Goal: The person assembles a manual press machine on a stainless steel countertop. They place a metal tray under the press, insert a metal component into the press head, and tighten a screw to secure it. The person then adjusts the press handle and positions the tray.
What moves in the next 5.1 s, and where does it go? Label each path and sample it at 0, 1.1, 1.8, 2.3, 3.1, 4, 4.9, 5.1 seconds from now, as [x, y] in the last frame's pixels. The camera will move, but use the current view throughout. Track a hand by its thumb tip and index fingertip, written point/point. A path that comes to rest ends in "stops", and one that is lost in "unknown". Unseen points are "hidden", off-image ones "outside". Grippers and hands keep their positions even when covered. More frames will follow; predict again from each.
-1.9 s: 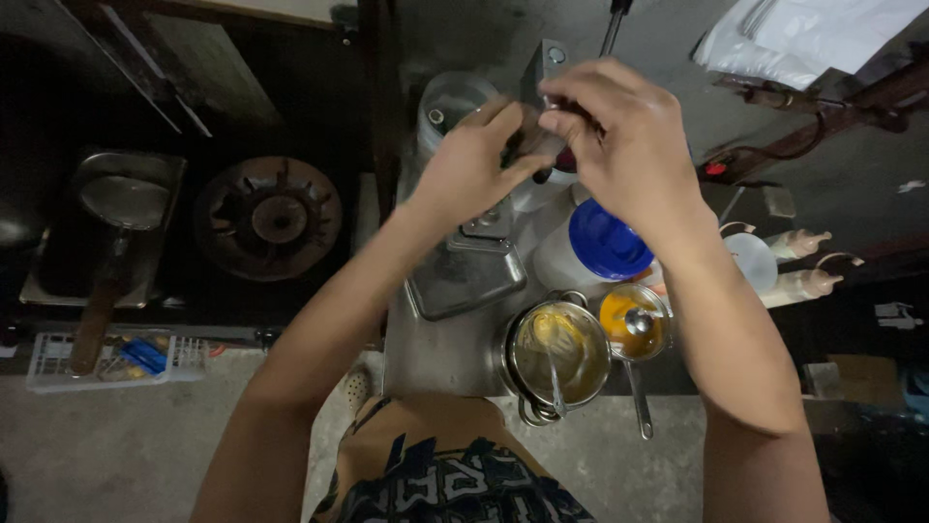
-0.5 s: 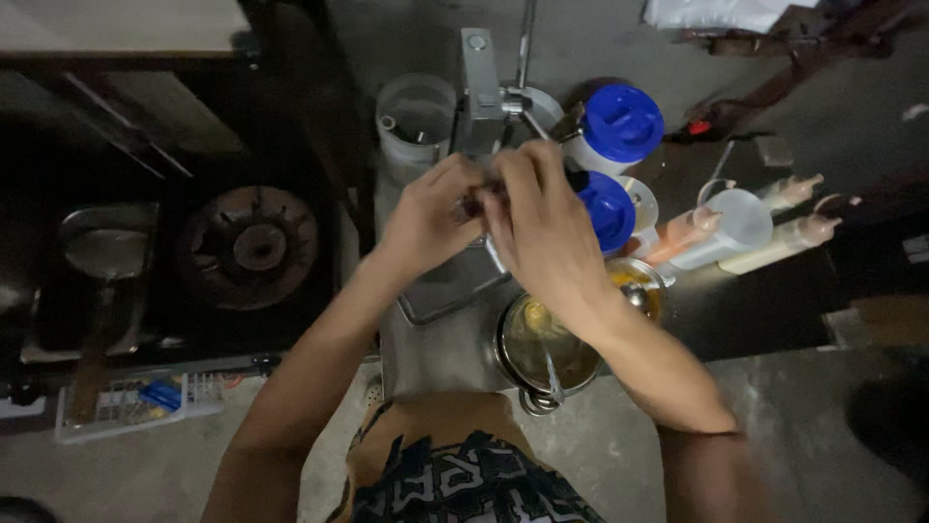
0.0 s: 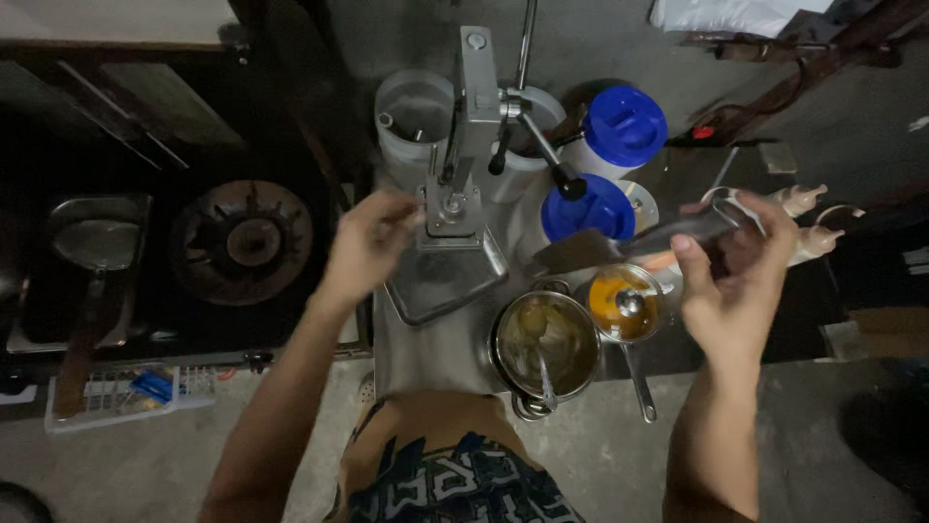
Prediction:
steel kitchen knife: [639, 241] [611, 190] [557, 178] [550, 171] [570, 143] [556, 160] [548, 171] [548, 173]
left hand: [424, 214]/[423, 192] [573, 219]/[580, 178] [407, 222]/[409, 212] [409, 224]/[415, 215] [413, 237]/[424, 241] [385, 263]/[393, 259] stops
right hand: [680, 237]/[741, 205] [631, 193]/[684, 172] [598, 185]/[646, 161] [595, 176]/[631, 135] [603, 129]/[618, 105] [621, 135]/[643, 107] [589, 157]/[617, 136] [588, 161]/[617, 139]

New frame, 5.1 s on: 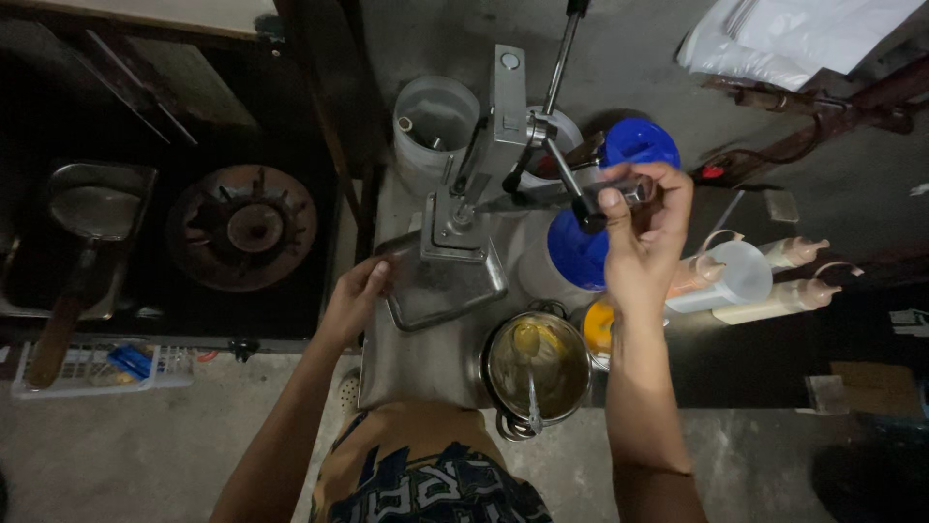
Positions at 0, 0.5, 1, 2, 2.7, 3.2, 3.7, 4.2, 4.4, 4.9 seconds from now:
steel kitchen knife: [563, 199] [556, 235] [568, 231] [551, 194] [563, 208] [561, 208] [561, 205] [561, 221] [678, 239] hidden
left hand: [384, 264]/[396, 260] [380, 268]/[393, 266] [378, 269]/[390, 269] [375, 267]/[388, 267] [369, 271]/[384, 268] [368, 271]/[383, 269] [371, 268]/[386, 267] [386, 261]/[399, 271] [393, 266]/[397, 258] [446, 229]/[450, 220]
right hand: [604, 192]/[636, 175] [607, 264]/[643, 237] [608, 250]/[639, 228] [602, 200]/[623, 176] [625, 210]/[652, 190] [625, 208]/[654, 188] [626, 203]/[650, 181] [621, 233]/[653, 221] [710, 239]/[748, 241] [594, 176]/[595, 163]

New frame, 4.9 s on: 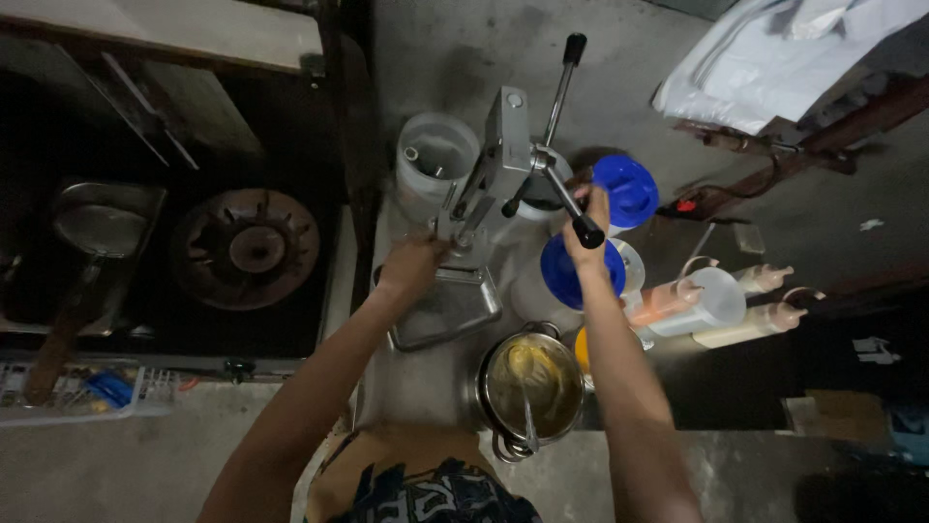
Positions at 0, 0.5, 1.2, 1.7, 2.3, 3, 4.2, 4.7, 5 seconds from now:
steel kitchen knife: hidden hidden hidden hidden [588, 189] [557, 231] [551, 223] [557, 234] [556, 235]
right hand: [581, 206]/[582, 194] [481, 237]/[485, 229] [497, 246]/[492, 241] [513, 241]/[508, 225] [616, 203]/[632, 189] [596, 238]/[608, 222] [582, 207]/[611, 187] [596, 235]/[631, 214] [592, 256]/[621, 222]

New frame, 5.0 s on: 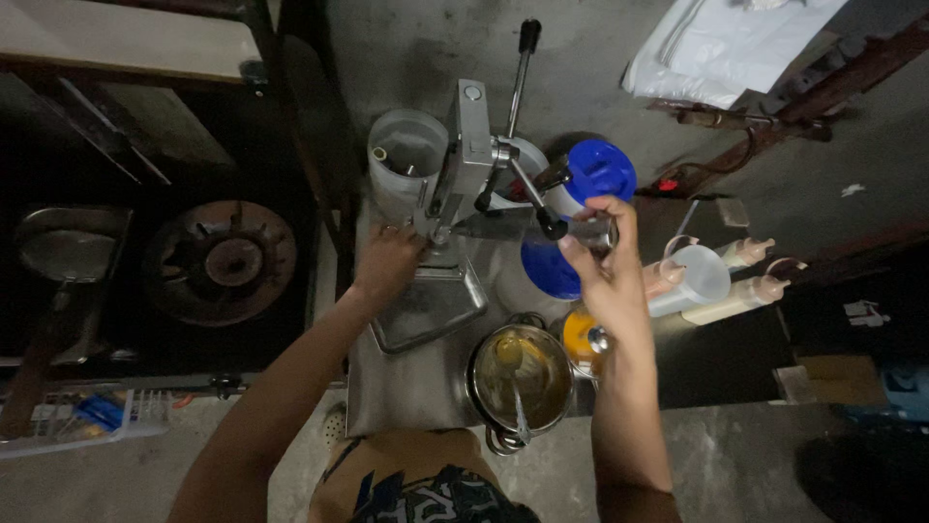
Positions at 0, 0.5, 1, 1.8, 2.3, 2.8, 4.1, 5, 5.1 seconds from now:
steel kitchen knife: [530, 227] [516, 263] [537, 243] [574, 189] hidden hidden hidden hidden hidden
left hand: [420, 253]/[416, 243] [411, 256]/[425, 250] [414, 248]/[418, 240] [407, 256]/[414, 248] [421, 258]/[423, 248] [418, 250]/[423, 242] [425, 273]/[411, 212] [424, 234]/[402, 230] [420, 236]/[411, 233]
right hand: [567, 245]/[593, 208] [541, 294]/[564, 262] [559, 253]/[576, 240] [581, 174]/[600, 177] [471, 240]/[468, 230] [475, 238]/[461, 223] [471, 241]/[494, 196] [586, 174]/[548, 179] [558, 187]/[542, 195]

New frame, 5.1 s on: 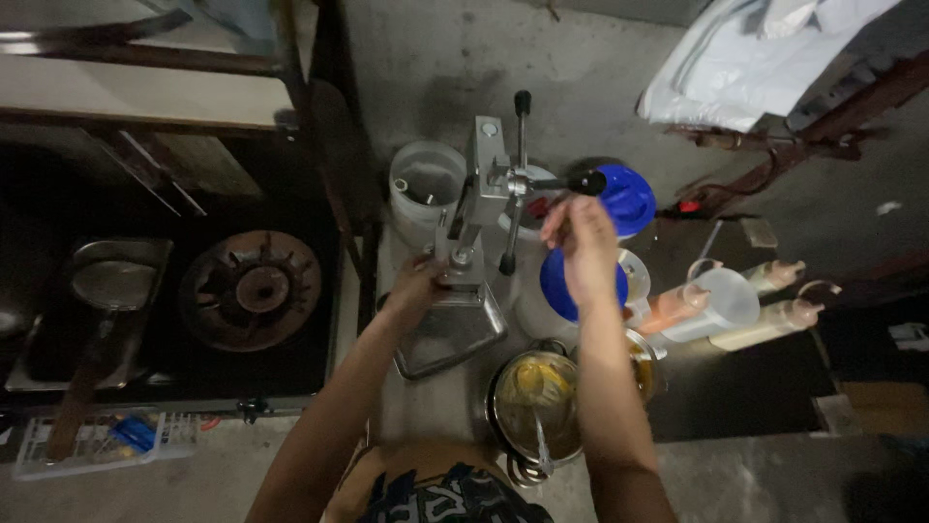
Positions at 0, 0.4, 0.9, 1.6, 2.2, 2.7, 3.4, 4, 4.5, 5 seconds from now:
steel kitchen knife: hidden hidden hidden hidden hidden hidden hidden [629, 208] [619, 223] [615, 222]
left hand: [440, 262]/[431, 258] [439, 262]/[442, 260] [440, 252]/[452, 252] [439, 252]/[448, 252] [435, 252]/[447, 253] [435, 257]/[442, 253] [438, 268]/[440, 261] stops
right hand: [576, 213]/[560, 222] [484, 256]/[482, 243] [485, 251]/[473, 242] [486, 251]/[481, 246] [486, 260]/[473, 243] [484, 258]/[478, 246] [550, 240]/[556, 221] [689, 201]/[695, 197] [670, 217]/[673, 210] [665, 217]/[665, 209]

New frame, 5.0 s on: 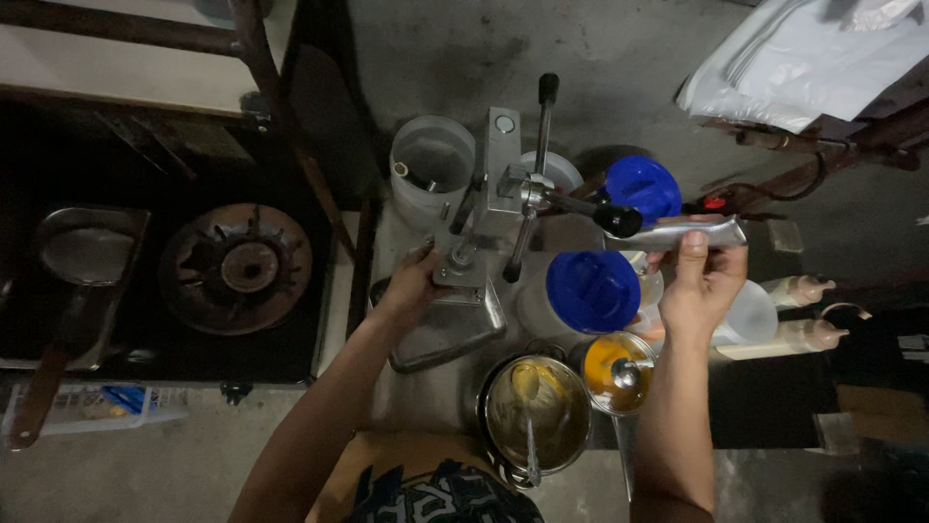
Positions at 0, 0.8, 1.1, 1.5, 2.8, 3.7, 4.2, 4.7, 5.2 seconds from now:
steel kitchen knife: [639, 234] [636, 216] [608, 169] [593, 179] [615, 174] [570, 200] stops
right hand: [696, 236]/[696, 223] [699, 200]/[710, 192] [655, 128]/[672, 86] [650, 107]/[670, 93] [682, 112]/[706, 123] [516, 244]/[515, 232] [494, 245]/[488, 235] [496, 245]/[479, 233] [498, 244]/[489, 225]

